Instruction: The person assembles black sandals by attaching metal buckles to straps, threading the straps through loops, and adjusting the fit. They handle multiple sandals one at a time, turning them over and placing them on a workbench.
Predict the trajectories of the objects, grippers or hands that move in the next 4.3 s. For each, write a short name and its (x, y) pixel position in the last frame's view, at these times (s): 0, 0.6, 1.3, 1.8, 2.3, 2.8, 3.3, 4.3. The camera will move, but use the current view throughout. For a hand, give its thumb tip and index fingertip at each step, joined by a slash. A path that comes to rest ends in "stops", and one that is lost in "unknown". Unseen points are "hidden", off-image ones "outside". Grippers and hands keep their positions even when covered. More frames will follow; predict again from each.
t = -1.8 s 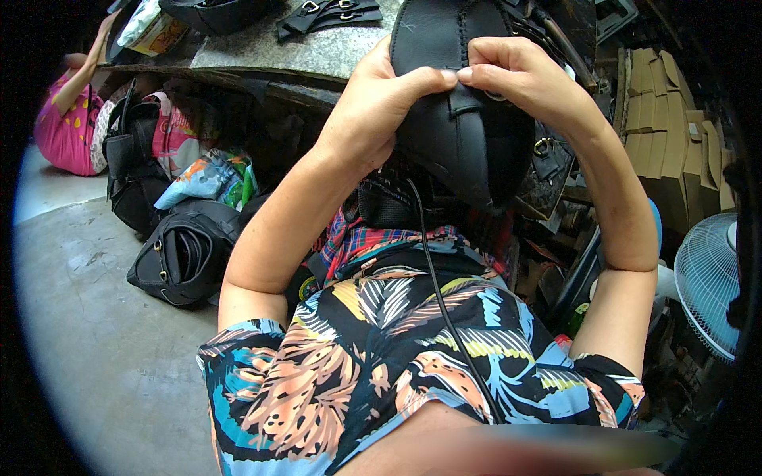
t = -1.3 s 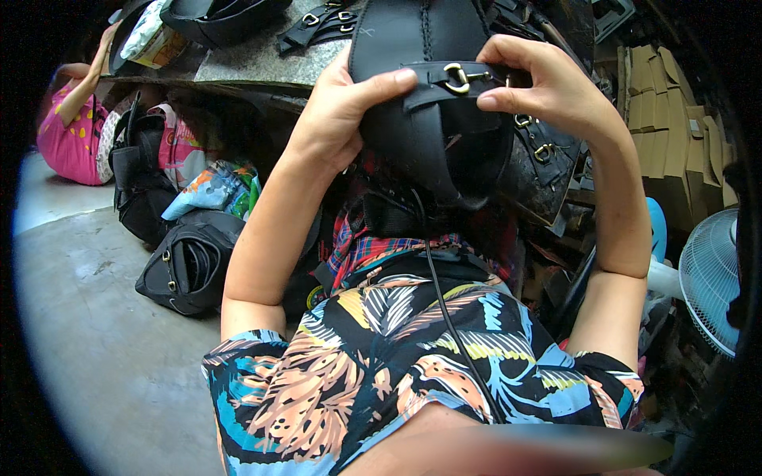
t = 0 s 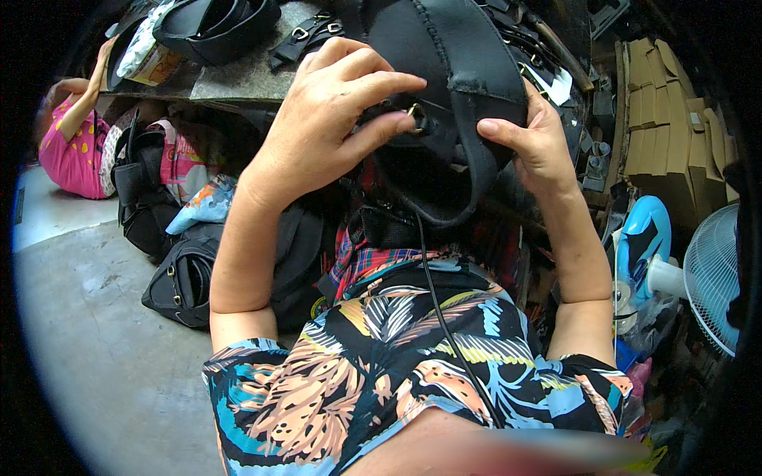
black leather shoe upper with gold buckle strap: (446, 101) (438, 111) (433, 111) (434, 107) (437, 110) (436, 118) (435, 121) (439, 128)
left hand: (402, 118)/(417, 82) (429, 111)/(422, 94) (440, 86)/(436, 86) (429, 80)/(423, 82) (429, 84)/(418, 82) (432, 88)/(417, 84) (440, 97)/(419, 85) (452, 105)/(432, 89)
right hand: (478, 129)/(479, 75) (460, 132)/(467, 87) (473, 117)/(464, 83) (469, 118)/(462, 84) (468, 119)/(461, 88) (470, 123)/(462, 89) (472, 125)/(462, 88) (471, 132)/(467, 90)

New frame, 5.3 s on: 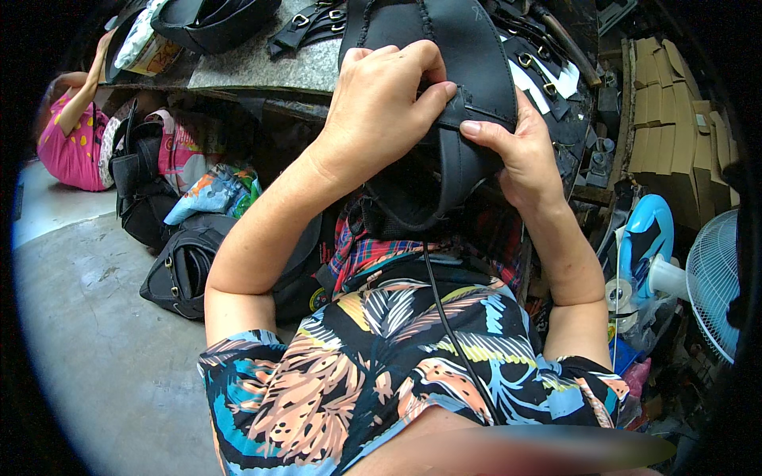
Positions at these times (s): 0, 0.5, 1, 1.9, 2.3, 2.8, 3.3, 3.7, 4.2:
black leather shoe upper with gold buckle strap: (450, 105) (452, 111) (449, 124) (435, 103) (435, 98) (427, 105) (428, 104) (423, 120) (418, 119)
left hand: (447, 86)/(431, 78) (444, 81)/(444, 72) (427, 121)/(452, 105) (423, 134)/(448, 122) (424, 139)/(443, 133) (342, 82)/(362, 59) (352, 93)/(340, 66) (354, 116)/(367, 96) (343, 108)/(362, 74)
right hand: (463, 126)/(468, 85) (473, 112)/(465, 82) (483, 106)/(473, 79) (460, 121)/(456, 95) (457, 115)/(451, 103) (508, 89)/(476, 65) (497, 99)/(487, 88) (494, 105)/(482, 96) (497, 101)/(477, 85)

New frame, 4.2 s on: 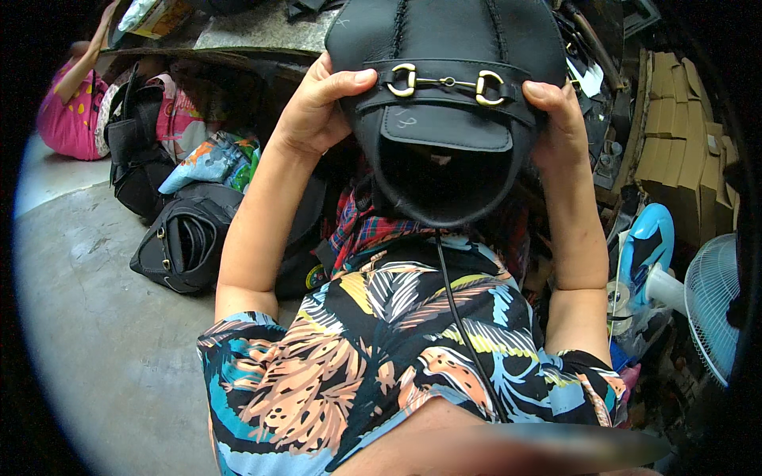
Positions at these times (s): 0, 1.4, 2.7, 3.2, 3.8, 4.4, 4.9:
black leather shoe upper with gold buckle strap: (445, 95) (474, 90) (450, 85) (443, 74) (445, 82) (449, 65) (464, 76)
left hand: (367, 75)/(389, 42) (367, 48)/(385, 41) (375, 65)/(403, 44) (367, 65)/(383, 36) (368, 61)/(393, 42) (428, 66)/outside (449, 119)/(455, 100)
right hand: (529, 89)/(510, 70) (556, 94)/(533, 80) (527, 74)/(497, 52) (516, 77)/(510, 29) (513, 60)/(513, 45) (516, 53)/(506, 29) (511, 63)/(506, 38)

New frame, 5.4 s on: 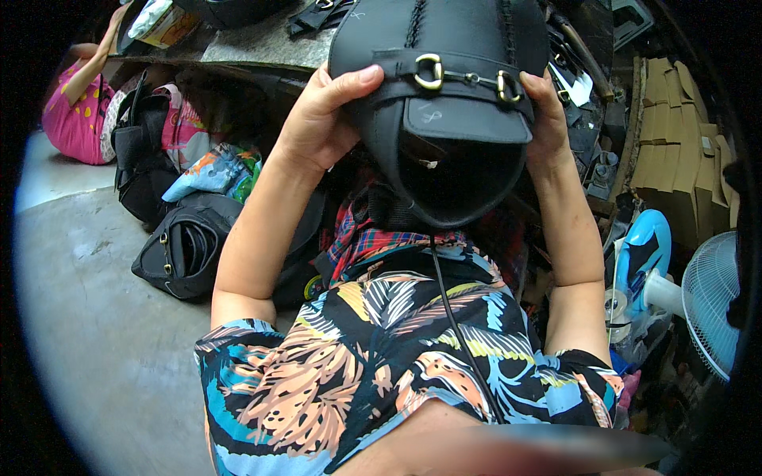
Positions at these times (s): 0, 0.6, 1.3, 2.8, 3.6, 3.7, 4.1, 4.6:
black leather shoe upper with gold buckle strap: (448, 95) (452, 87) (455, 80) (437, 104) (431, 85) stops
left hand: (373, 70)/(390, 58) (383, 73)/(390, 57) (396, 88)/(405, 55) (364, 79)/(383, 60) (360, 70)/(378, 54) (360, 70)/(378, 54) (357, 75)/(375, 56) (349, 66)/(374, 57)
right hand: (522, 79)/(501, 51) (519, 79)/(502, 59) (520, 72)/(504, 58) (506, 97)/(480, 66) (515, 102)/(485, 43) (507, 105)/(482, 45) (515, 74)/(479, 50) (523, 88)/(485, 45)

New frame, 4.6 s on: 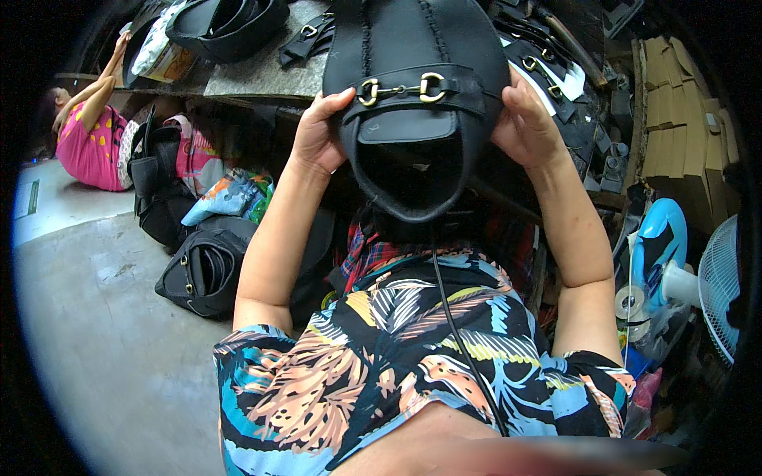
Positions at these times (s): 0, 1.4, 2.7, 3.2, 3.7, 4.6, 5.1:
black leather shoe upper with gold buckle strap: (412, 98) (457, 91) (376, 41) (374, 43) (398, 68) (405, 103) (438, 101)
left hand: (338, 91)/(361, 79) (382, 147)/(422, 33) (311, 46)/(318, 30) (312, 45)/(320, 30) (311, 65)/(319, 29) (332, 108)/(343, 68) (366, 90)/(389, 58)
right hand: (503, 91)/(465, 52) (534, 73)/(488, 41) (518, 18)/outside outside (484, 50)/(451, 35) (476, 87)/(452, 63) (512, 73)/(473, 53)

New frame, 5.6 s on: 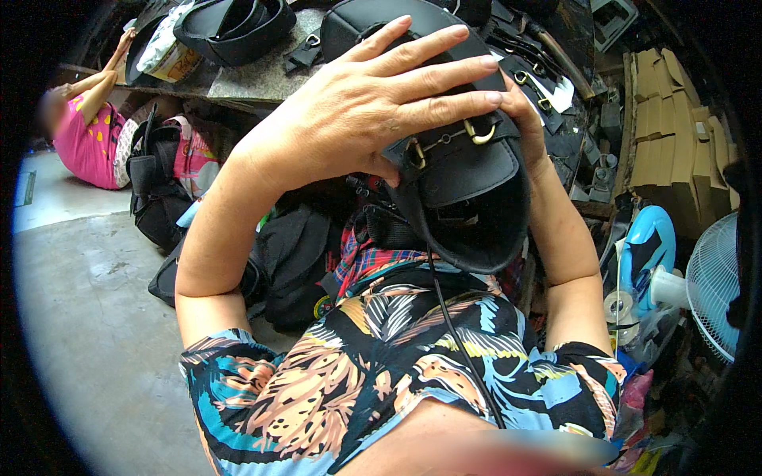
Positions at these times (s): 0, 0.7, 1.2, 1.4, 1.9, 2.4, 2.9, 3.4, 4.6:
black leather shoe upper with gold buckle strap: (452, 137) (472, 108) (472, 137) (492, 89) (449, 72) (468, 60) (417, 65) (468, 72) (470, 83)
left hand: (379, 166)/(500, 102) (389, 134)/(440, 27) (423, 135)/(509, 84) (432, 96)/(468, 9) (415, 63)/(387, 7) (462, 108)/(420, 27) (421, 65)/(411, 38) (461, 93)/(446, 51) (459, 66)/(439, 36)
right hand: (501, 102)/(455, 53) (530, 71)/(491, 36) (518, 74)/(453, 54) (575, 65)/(482, 32) (524, 96)/(495, 46) (486, 107)/(465, 64) (504, 78)/(475, 49) (487, 85)/(471, 57) (467, 61)/(489, 31)

